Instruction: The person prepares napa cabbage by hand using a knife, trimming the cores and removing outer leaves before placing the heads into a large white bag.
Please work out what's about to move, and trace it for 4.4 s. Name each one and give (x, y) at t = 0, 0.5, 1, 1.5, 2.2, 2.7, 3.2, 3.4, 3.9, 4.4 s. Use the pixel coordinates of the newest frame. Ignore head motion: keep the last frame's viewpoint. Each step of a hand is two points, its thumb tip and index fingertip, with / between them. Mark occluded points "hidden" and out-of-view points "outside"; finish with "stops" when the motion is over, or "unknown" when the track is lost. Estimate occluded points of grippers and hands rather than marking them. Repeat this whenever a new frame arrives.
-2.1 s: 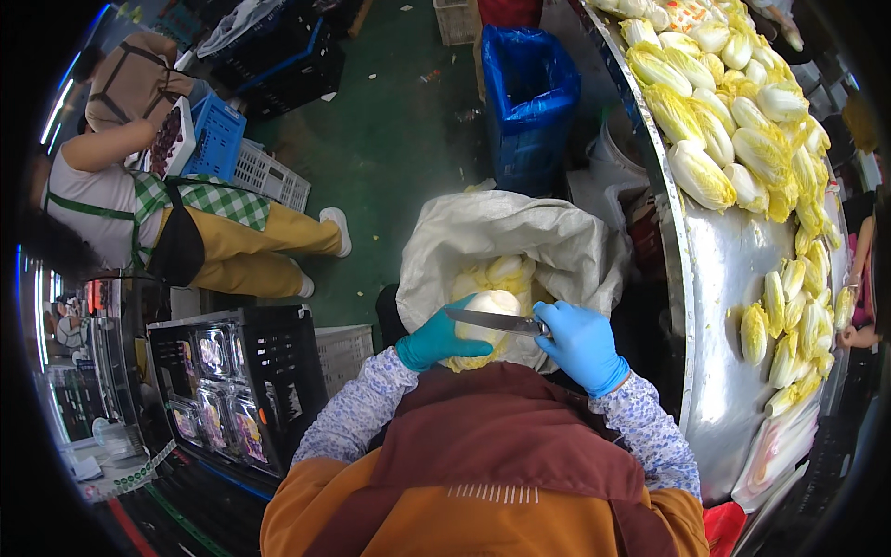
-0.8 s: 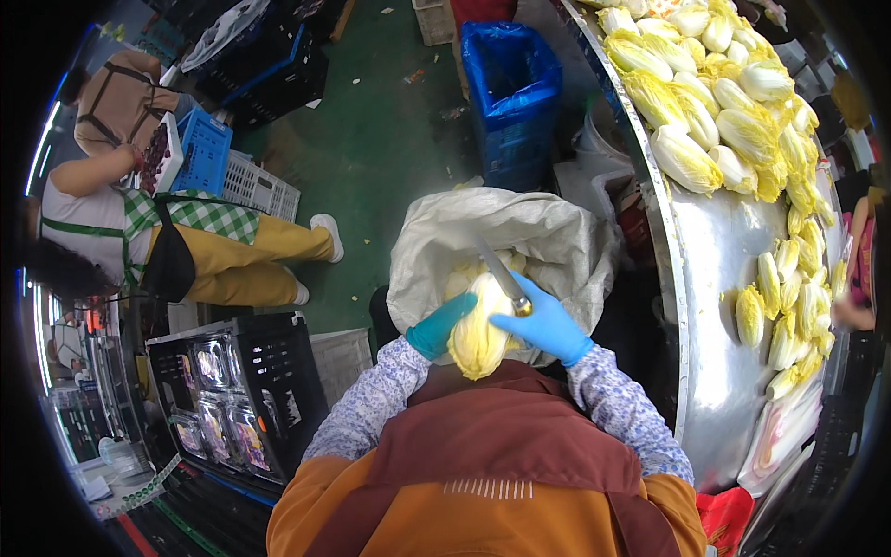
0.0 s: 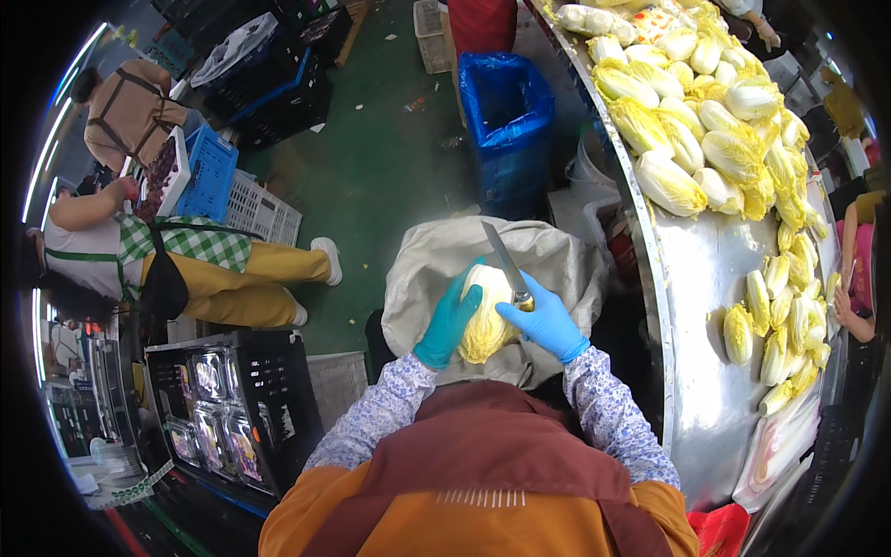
kitchen knife: (510, 269) (507, 268) (541, 263) (502, 267) (518, 265) (526, 287) (519, 272) (496, 280) (505, 272) (519, 283)
napa cabbage head: (484, 313) (487, 315) (473, 301) (484, 312) (473, 304) (461, 286) (483, 311) (485, 306) (480, 300) (462, 296)
left hand: (477, 291)/(478, 268) (492, 297)/(483, 270) (460, 282)/(470, 267) (484, 291)/(483, 272) (464, 294)/(475, 270) (450, 269)/(461, 264) (485, 297)/(484, 277) (490, 298)/(485, 272) (486, 299)/(478, 271) (449, 270)/(475, 265)
right hand: (501, 310)/(511, 266) (507, 307)/(514, 278) (536, 293)/(548, 270) (488, 304)/(503, 283) (512, 298)/(528, 265) (510, 322)/(514, 306) (509, 310)/(511, 293) (496, 314)/(506, 288) (493, 314)/(514, 299) (505, 320)/(505, 310)

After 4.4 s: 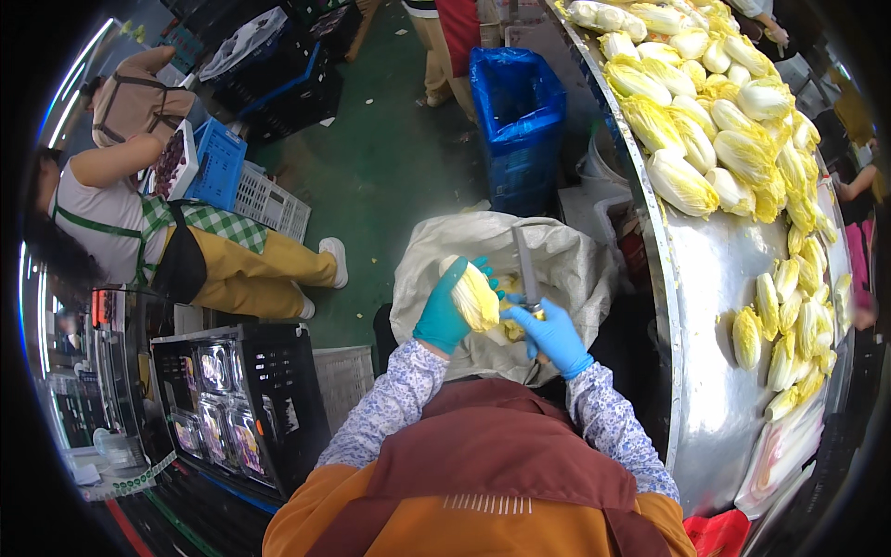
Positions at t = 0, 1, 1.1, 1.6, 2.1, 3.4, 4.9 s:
kitchen knife: (528, 280) (702, 328) (774, 332) (786, 153) (761, 214) (529, 303) (524, 272)
napa cabbage head: (471, 292) (660, 299) (750, 304) hidden hidden hidden hidden
napa cabbage head: (745, 156) (745, 156) (745, 156) (742, 159) (701, 180) (476, 341) (493, 323)
left hand: (457, 266)/(484, 261) (535, 300)/(573, 287) (529, 302)/(557, 290) (507, 299)/(528, 297) (594, 283)/(608, 258) (473, 350)/(497, 319) (501, 309)/(507, 285)
right hand: (513, 317)/(514, 308) (671, 337)/(651, 331) (756, 323)/(734, 323) (753, 183)/(783, 163) (717, 225)/(733, 211) (539, 328)/(542, 296) (506, 310)/(517, 292)

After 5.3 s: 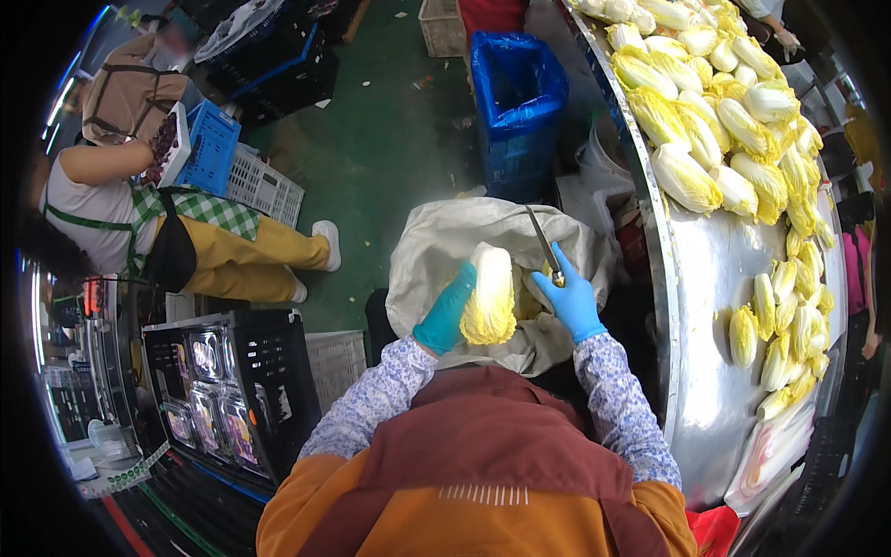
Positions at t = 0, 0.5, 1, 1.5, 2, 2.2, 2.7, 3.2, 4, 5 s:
kitchen knife: (546, 248) (556, 260) (543, 265) (529, 263) (517, 263) (521, 260) (530, 253) (532, 265) (534, 292) (789, 320)
napa cabbage head: (489, 294) (510, 300) (510, 298) (490, 305) (499, 308) (496, 304) (476, 308) (473, 318) (494, 308) (777, 280)
left hand: (472, 272)/(496, 267) (501, 282)/(502, 260) (510, 293)/(508, 270) (467, 284)/(496, 280) (478, 282)/(495, 276) (504, 296)/(503, 266) (463, 286)/(492, 280) (486, 316)/(500, 303) (517, 330)/(509, 285) (543, 267)/(572, 264)
right hand: (537, 277)/(548, 259) (537, 294)/(533, 297) (525, 303)/(528, 283) (527, 308)/(525, 267) (508, 301)/(516, 280) (509, 300)/(519, 273) (522, 286)/(537, 263) (527, 307)/(524, 288) (513, 321)/(517, 307) (779, 304)/(760, 296)

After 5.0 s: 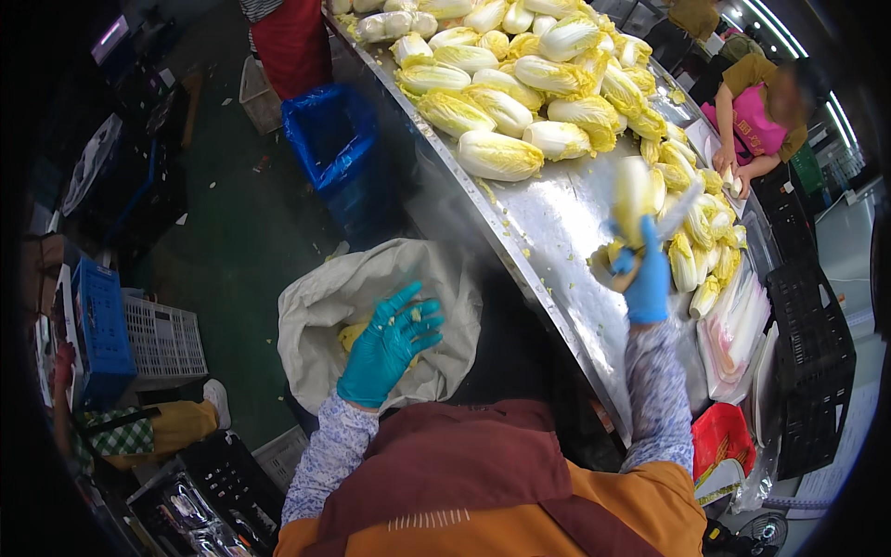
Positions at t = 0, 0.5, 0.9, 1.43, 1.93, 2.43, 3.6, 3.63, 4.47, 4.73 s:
kitchen knife: (665, 228) (598, 92) (643, 141) (442, 308) (397, 331) (379, 379) (397, 309) (400, 306) (398, 297) (402, 291)
napa cabbage head: (585, 117) (579, 110) (606, 129) (372, 345) (348, 421) (362, 406) (381, 371) (381, 368) (388, 352) (382, 360)
left hand: (384, 310)/(417, 291) (382, 329)/(406, 317) (450, 328)/(454, 297) (369, 344)/(370, 317) (332, 423)/(372, 388) (365, 412)/(378, 370) (361, 359)/(373, 343) (361, 355)/(370, 335) (398, 353)/(379, 313) (357, 357)/(368, 326)
right hand: (646, 220)/(623, 222) (581, 119)/(605, 102) (613, 159)/(640, 128) (423, 357)/(431, 302) (400, 357)/(388, 324) (414, 379)/(400, 364) (390, 360)/(393, 327) (392, 354)/(397, 325) (401, 338)/(394, 309) (401, 336)/(390, 317)

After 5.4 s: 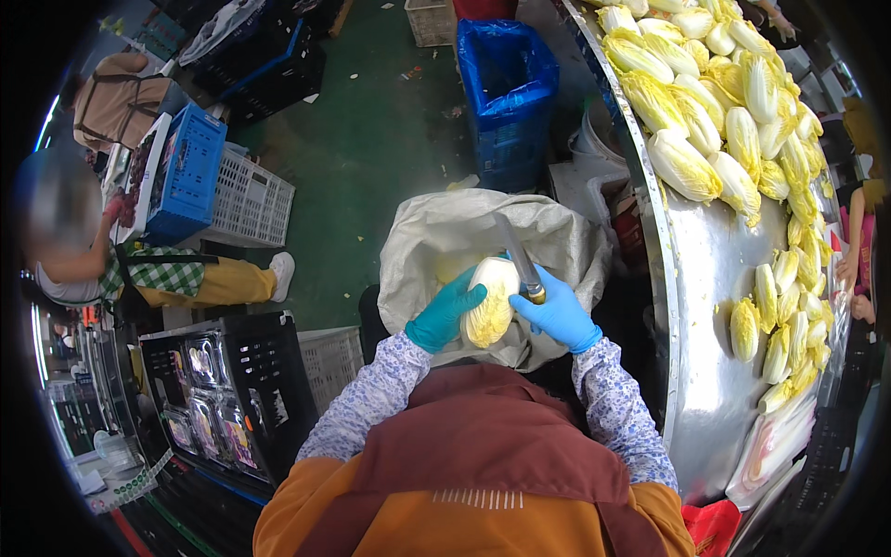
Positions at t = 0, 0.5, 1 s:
kitchen knife: (521, 260) (523, 256) (548, 250)
napa cabbage head: (490, 301) (487, 297) (463, 277)
left hand: (486, 288)/(498, 266) (475, 282)/(489, 261) (450, 261)/(464, 254)
right hand: (511, 301)/(517, 257) (519, 300)/(520, 268) (545, 280)/(555, 255)

